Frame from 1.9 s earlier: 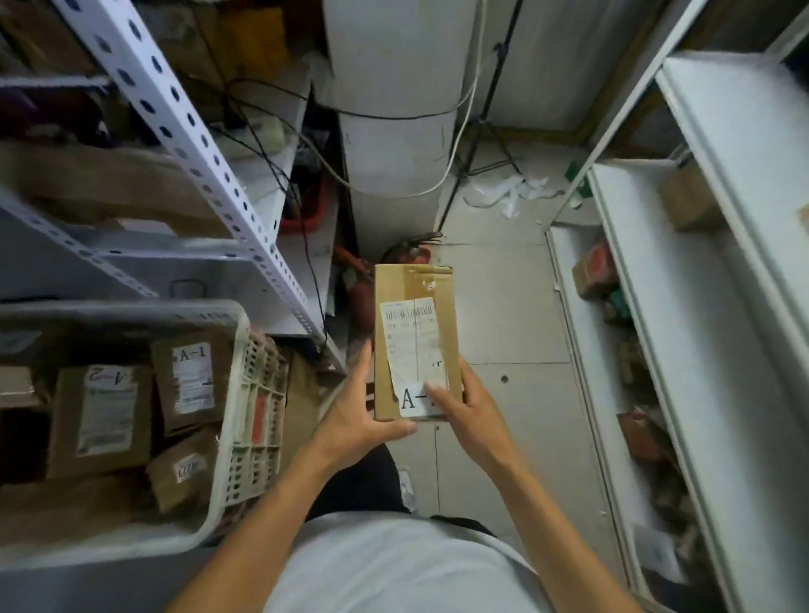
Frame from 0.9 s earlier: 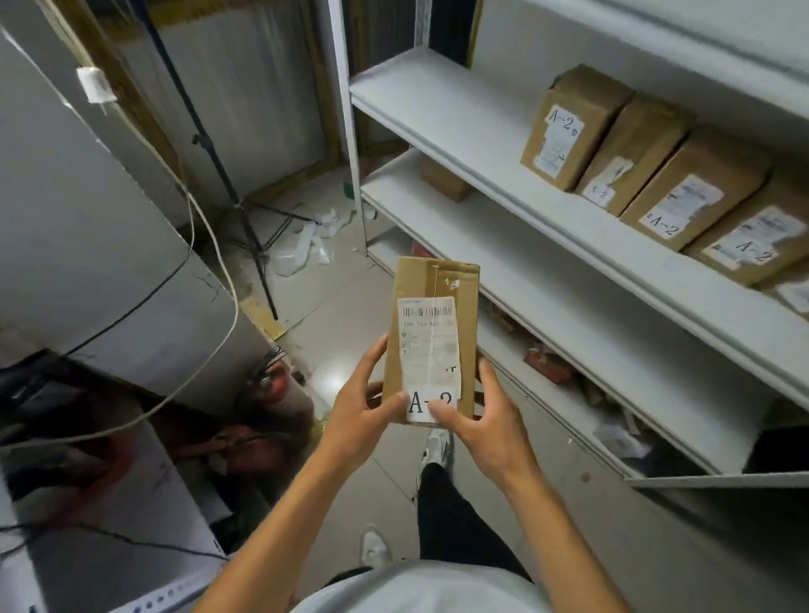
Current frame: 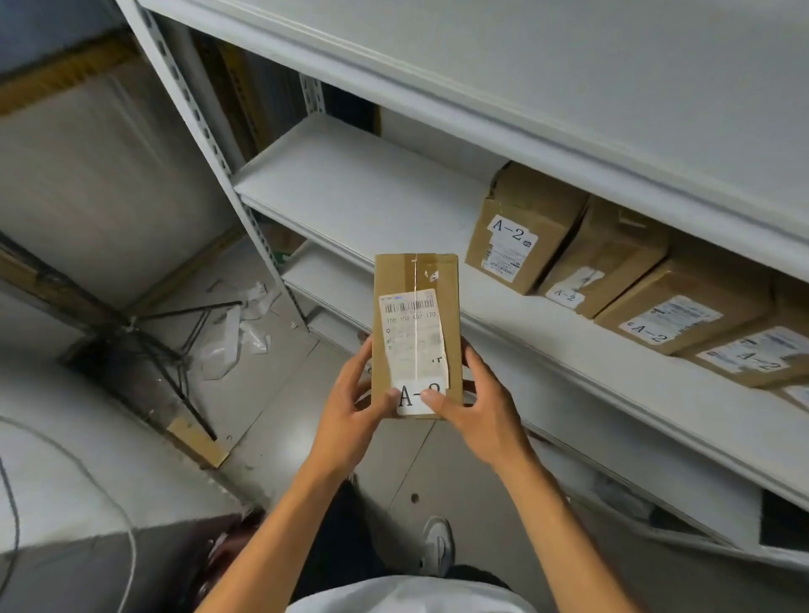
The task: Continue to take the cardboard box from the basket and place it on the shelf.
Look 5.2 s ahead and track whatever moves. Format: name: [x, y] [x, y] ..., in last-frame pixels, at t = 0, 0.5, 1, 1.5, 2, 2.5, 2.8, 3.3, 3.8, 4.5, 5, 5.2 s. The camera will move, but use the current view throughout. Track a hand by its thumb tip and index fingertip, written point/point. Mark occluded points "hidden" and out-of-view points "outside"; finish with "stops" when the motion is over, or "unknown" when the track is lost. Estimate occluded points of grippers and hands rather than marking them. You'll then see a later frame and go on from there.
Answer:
narrow cardboard box labeled A-2: [417, 335] [411, 232] [430, 200] [445, 203] [446, 203] [447, 200] [447, 200] hidden hidden hidden hidden hidden
left hand: [397, 388]/[376, 338] [383, 277]/[373, 222] [401, 234]/[406, 195] [413, 238]/[420, 191] [412, 246]/[421, 199] [410, 288]/[427, 267] [480, 353]/[503, 329] outside outside unknown
right hand: [423, 391]/[448, 333] [408, 284]/[436, 245] [428, 249]/[463, 208] [427, 254]/[465, 228] [439, 263]/[459, 252] [450, 320]/[478, 300] [518, 413]/[568, 392] outside outside outside unknown

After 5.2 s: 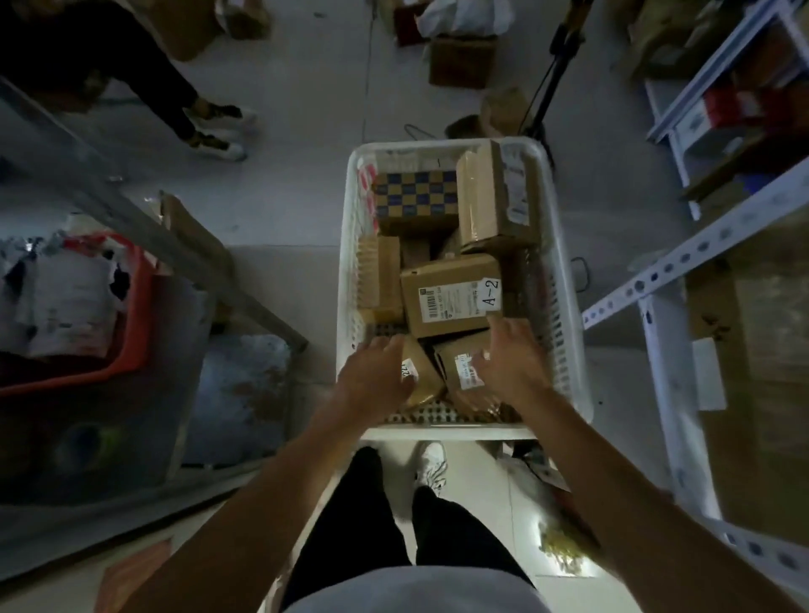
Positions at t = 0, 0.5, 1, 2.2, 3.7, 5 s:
wider cardboard box labeled A-2: [453, 296] [452, 291] [457, 293] [489, 351] [527, 566] hidden
left hand: [412, 375]/[403, 337] [426, 316]/[410, 299] [440, 300]/[420, 289] [478, 393]/[450, 330] [428, 612]/[491, 448] unknown
right hand: [473, 353]/[491, 317] [482, 304]/[493, 290] [484, 308]/[502, 297] [482, 386]/[503, 378] outside/[587, 602] unknown

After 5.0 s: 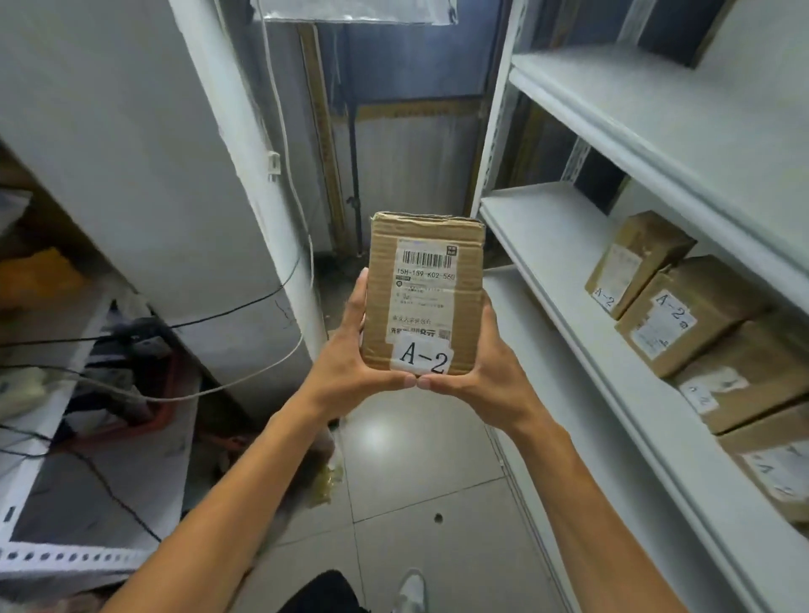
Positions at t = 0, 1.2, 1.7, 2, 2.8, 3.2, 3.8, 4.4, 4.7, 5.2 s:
wider cardboard box labeled A-2: [423, 296] [539, 210] [561, 208] [564, 207] [582, 216] [589, 216] [588, 220] hidden hidden hidden
left hand: [426, 374]/[372, 264] [514, 249]/[520, 210] [532, 230]/[552, 202] [535, 225]/[557, 195] [557, 228]/[567, 211] [557, 241]/[579, 218] [566, 312]/[593, 312] [581, 592]/outside outside outside
right hand: [412, 380]/[458, 286] [523, 256]/[548, 241] [541, 249]/[564, 242] [546, 242]/[576, 238] [552, 266]/[581, 260] [552, 279]/[571, 275] [595, 341]/[628, 345] outside outside outside

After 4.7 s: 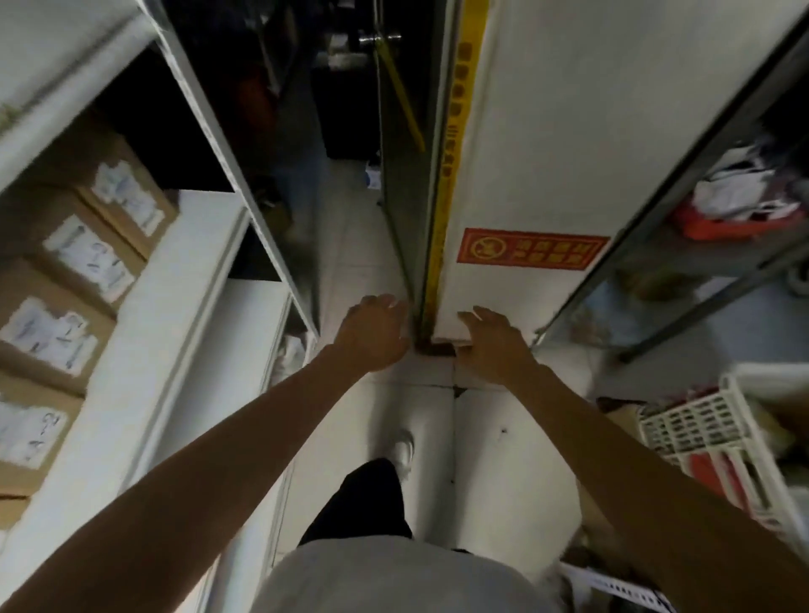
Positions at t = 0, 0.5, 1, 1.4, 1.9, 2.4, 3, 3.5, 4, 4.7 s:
left hand: [408, 338]/[403, 307] [564, 281]/[566, 258] [761, 368]/[784, 359] outside outside outside outside outside outside outside
right hand: [456, 348]/[461, 310] [599, 324]/[625, 304] [804, 404]/outside outside outside outside outside outside outside outside

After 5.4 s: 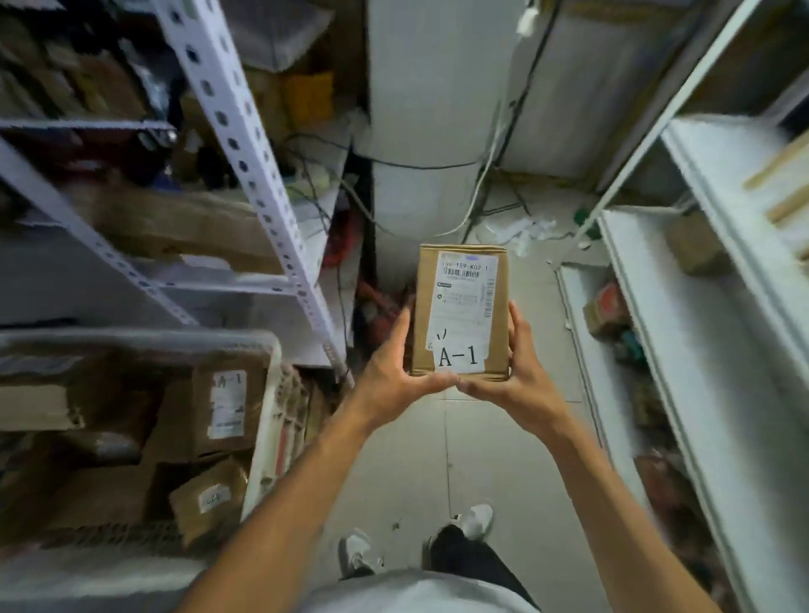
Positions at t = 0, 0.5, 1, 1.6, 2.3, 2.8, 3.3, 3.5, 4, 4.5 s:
cardboard box with A-1 at label bottom: [461, 311] outside hidden hidden hidden hidden hidden hidden hidden hidden
left hand: [464, 372]/[424, 297] outside unknown
right hand: [455, 389]/[497, 299] outside unknown

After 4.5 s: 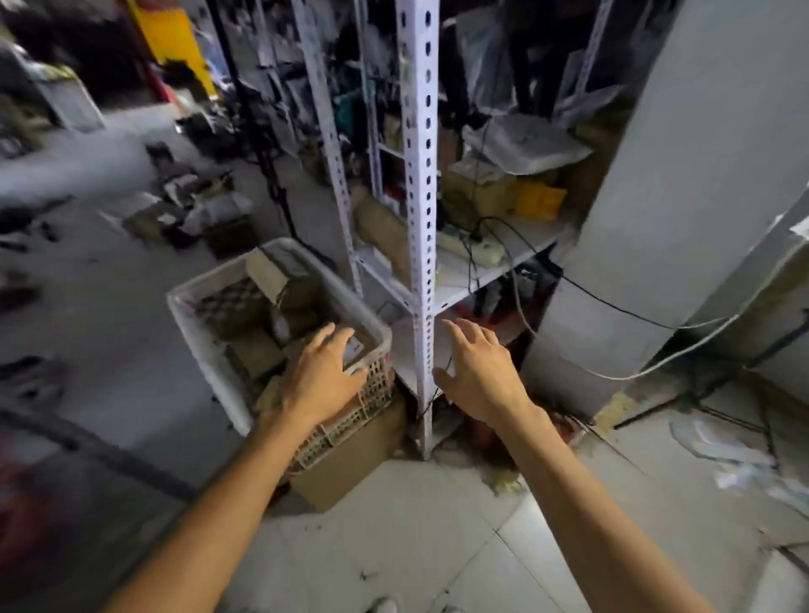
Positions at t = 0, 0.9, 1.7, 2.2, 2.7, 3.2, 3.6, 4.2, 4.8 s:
cardboard box with A-1 at label top: [348, 348] [348, 348] [340, 347] [332, 342] [331, 344] [301, 314] [273, 316] [350, 361] [758, 461]
left hand: [364, 369]/[346, 330] [283, 367]/[272, 351] [327, 355]/[317, 337] [323, 350]/[307, 338] [316, 354]/[306, 341] [300, 325]/[284, 320] [269, 339]/[256, 328] [328, 401]/[325, 357] [682, 505]/[703, 381]
right hand: [433, 371]/[445, 317] [332, 359]/[334, 327] [348, 359]/[361, 358] [336, 347]/[358, 317] [337, 353]/[345, 343] [301, 332]/[319, 318] [264, 341]/[297, 310] [327, 401]/[373, 359] [680, 507]/[807, 502]

